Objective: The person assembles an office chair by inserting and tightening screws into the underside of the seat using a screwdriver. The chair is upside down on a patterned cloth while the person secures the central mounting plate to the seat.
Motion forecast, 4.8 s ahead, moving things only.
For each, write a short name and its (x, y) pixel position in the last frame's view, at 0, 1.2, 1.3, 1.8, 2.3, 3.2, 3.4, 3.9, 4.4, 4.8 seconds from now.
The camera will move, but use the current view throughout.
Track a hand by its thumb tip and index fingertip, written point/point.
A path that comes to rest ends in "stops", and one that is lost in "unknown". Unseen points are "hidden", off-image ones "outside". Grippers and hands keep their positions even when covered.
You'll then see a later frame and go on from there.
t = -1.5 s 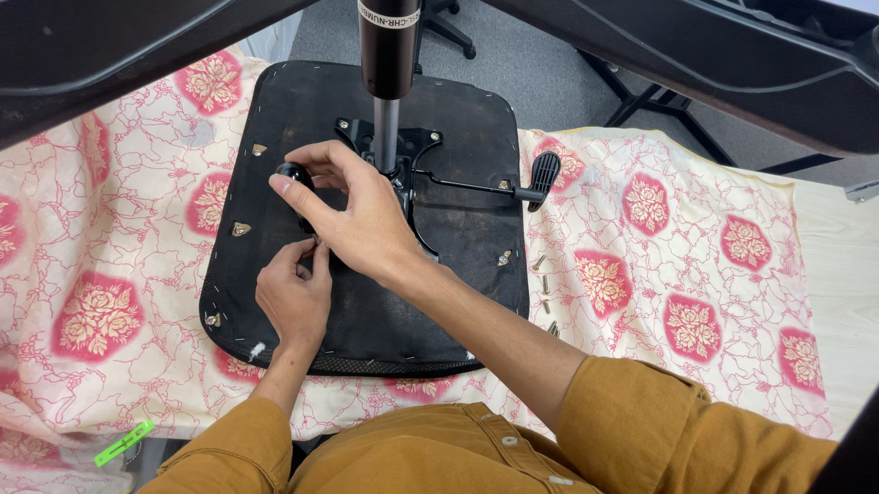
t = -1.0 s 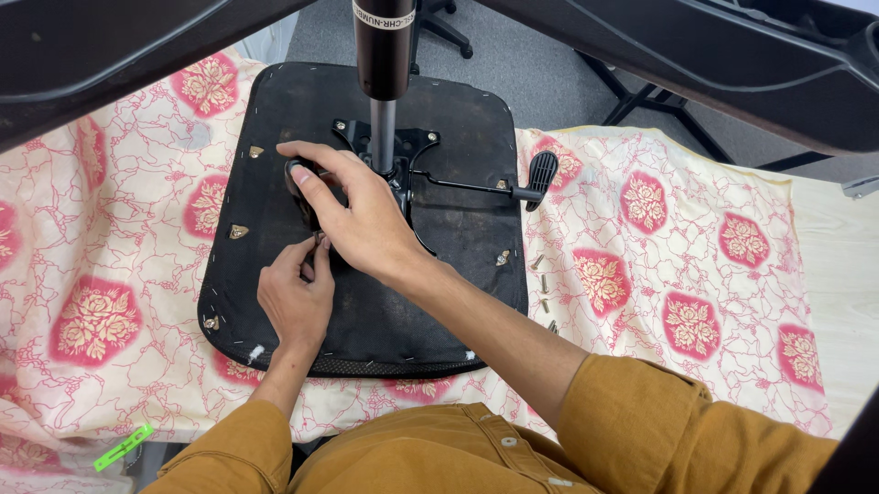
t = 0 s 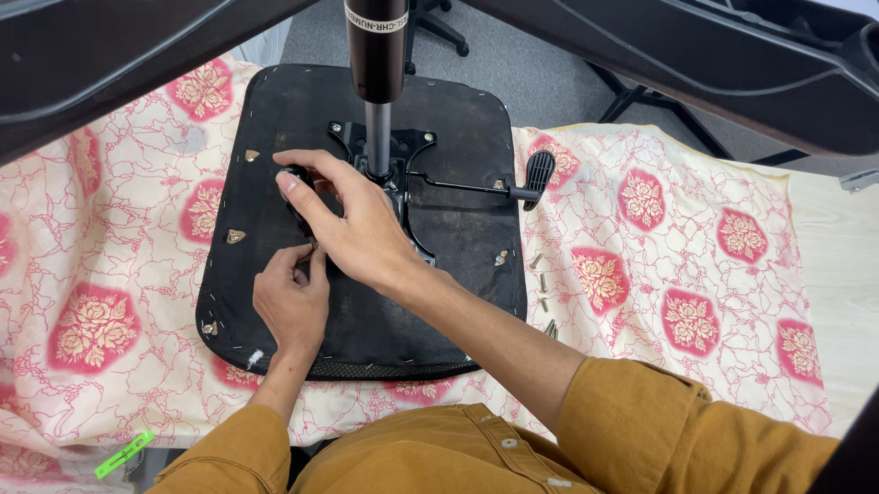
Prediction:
right hand: (286, 185)/(281, 163) (275, 191)/(263, 177) (285, 183)/(270, 173) (290, 182)/(285, 184) (294, 178)/(286, 179) (283, 183)/(285, 165) (290, 176)/(281, 160) (285, 193)/(279, 179) (275, 187)/(270, 176) (264, 191)/(274, 181)

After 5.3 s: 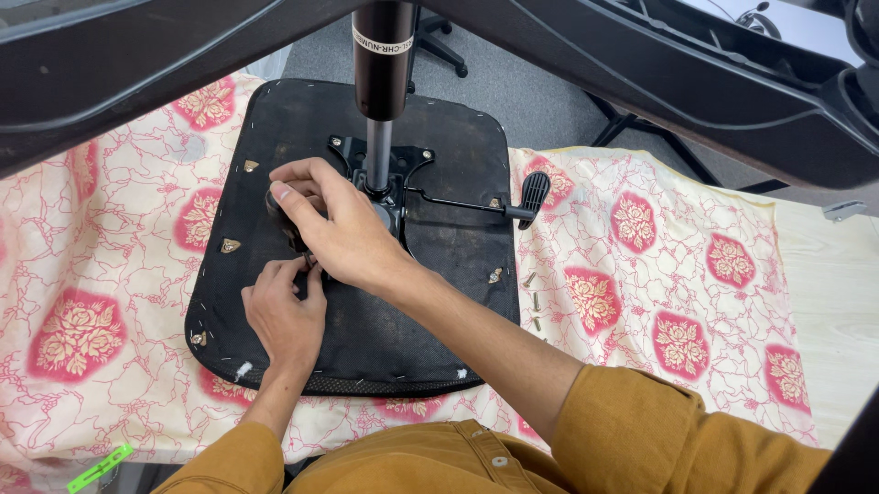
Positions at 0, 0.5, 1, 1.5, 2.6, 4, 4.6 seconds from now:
right hand: (280, 187)/(274, 180) (271, 188)/(262, 190) (276, 202)/(269, 187) (267, 195)/(270, 188) (255, 218)/(259, 196) (275, 196)/(269, 187) (276, 198)/(277, 186)

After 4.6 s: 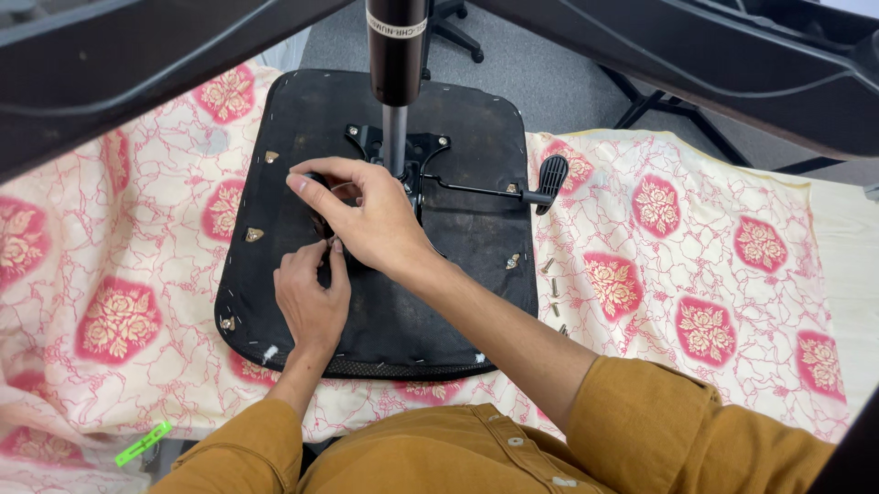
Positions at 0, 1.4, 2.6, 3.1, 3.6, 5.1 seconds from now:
right hand: (295, 186)/(296, 175) (280, 203)/(275, 192) (301, 183)/(311, 166) (288, 189)/(300, 166) (293, 183)/(285, 160) (309, 192)/(295, 176)

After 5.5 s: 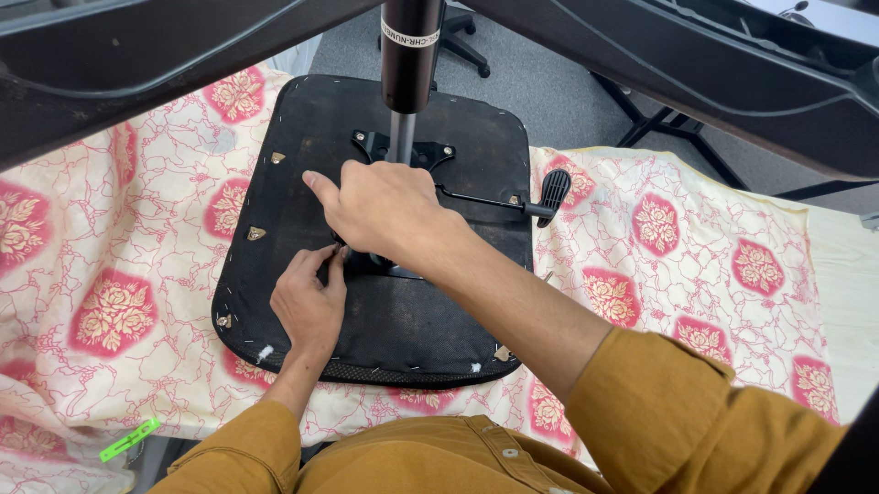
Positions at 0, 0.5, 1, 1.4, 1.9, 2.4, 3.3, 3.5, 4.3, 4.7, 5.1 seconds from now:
right hand: (312, 180)/(358, 209) (350, 218)/(345, 215) (309, 167)/(349, 181) (327, 228)/(330, 202) (325, 202)/(337, 198) (295, 188)/(345, 211) (338, 206)/(331, 178) (352, 231)/(343, 205) (311, 234)/(309, 225) (310, 197)/(338, 204) (302, 204)/(333, 200)

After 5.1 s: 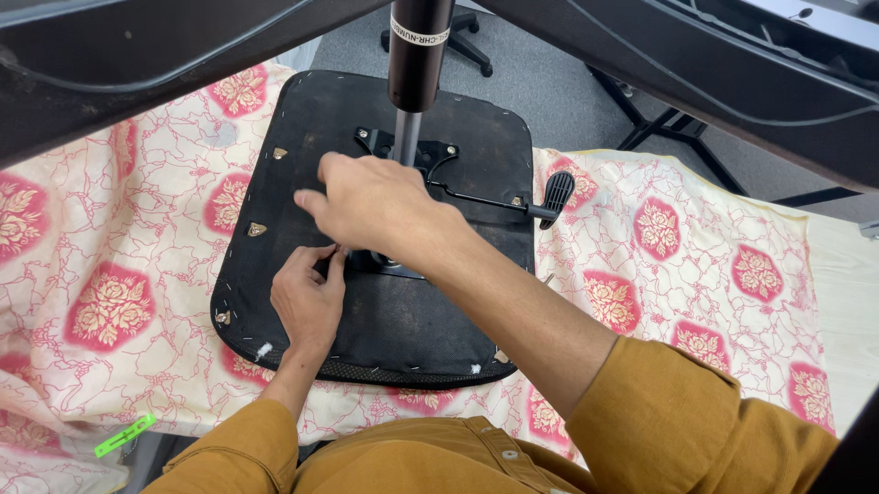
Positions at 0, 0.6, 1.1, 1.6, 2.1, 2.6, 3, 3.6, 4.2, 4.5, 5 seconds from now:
black-handled screwdriver: (335, 244) hidden hidden hidden (308, 182) (313, 184) (317, 185) hidden hidden hidden hidden
right hand: (303, 198)/(334, 195) (343, 228)/(332, 179) (322, 199)/(347, 203) (311, 187)/(342, 199) (281, 184)/(333, 198) (335, 211)/(330, 193) (299, 191)/(323, 182) (322, 212)/(311, 202) (329, 206)/(314, 181) (314, 184)/(346, 202) (332, 229)/(328, 207)

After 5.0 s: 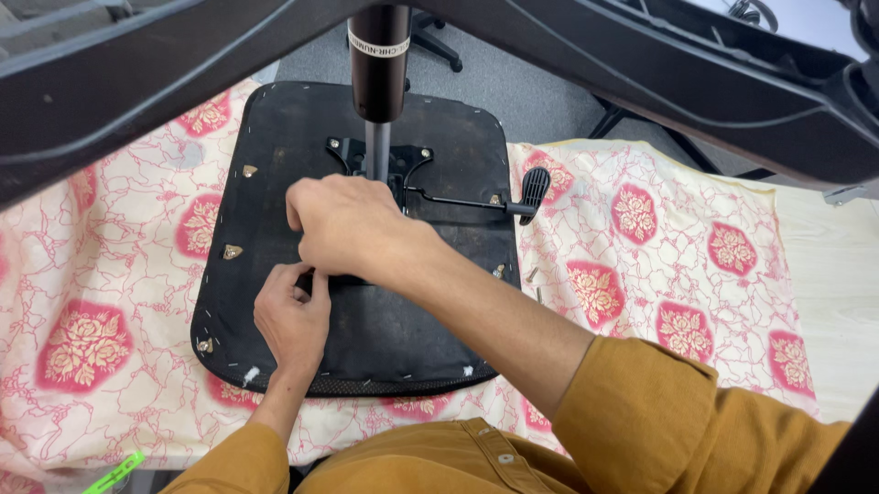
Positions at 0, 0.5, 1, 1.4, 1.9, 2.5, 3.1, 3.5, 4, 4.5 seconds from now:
black-handled screwdriver: hidden hidden (318, 255) (294, 203) hidden hidden hidden hidden hidden hidden
right hand: (311, 247)/(305, 225) (290, 214)/(294, 204) (289, 191)/(320, 208) (273, 210)/(285, 192) (287, 240)/(292, 239) (305, 238)/(313, 227) (311, 236)/(321, 229) (294, 224)/(310, 211) (312, 236)/(314, 214) (290, 209)/(312, 214)

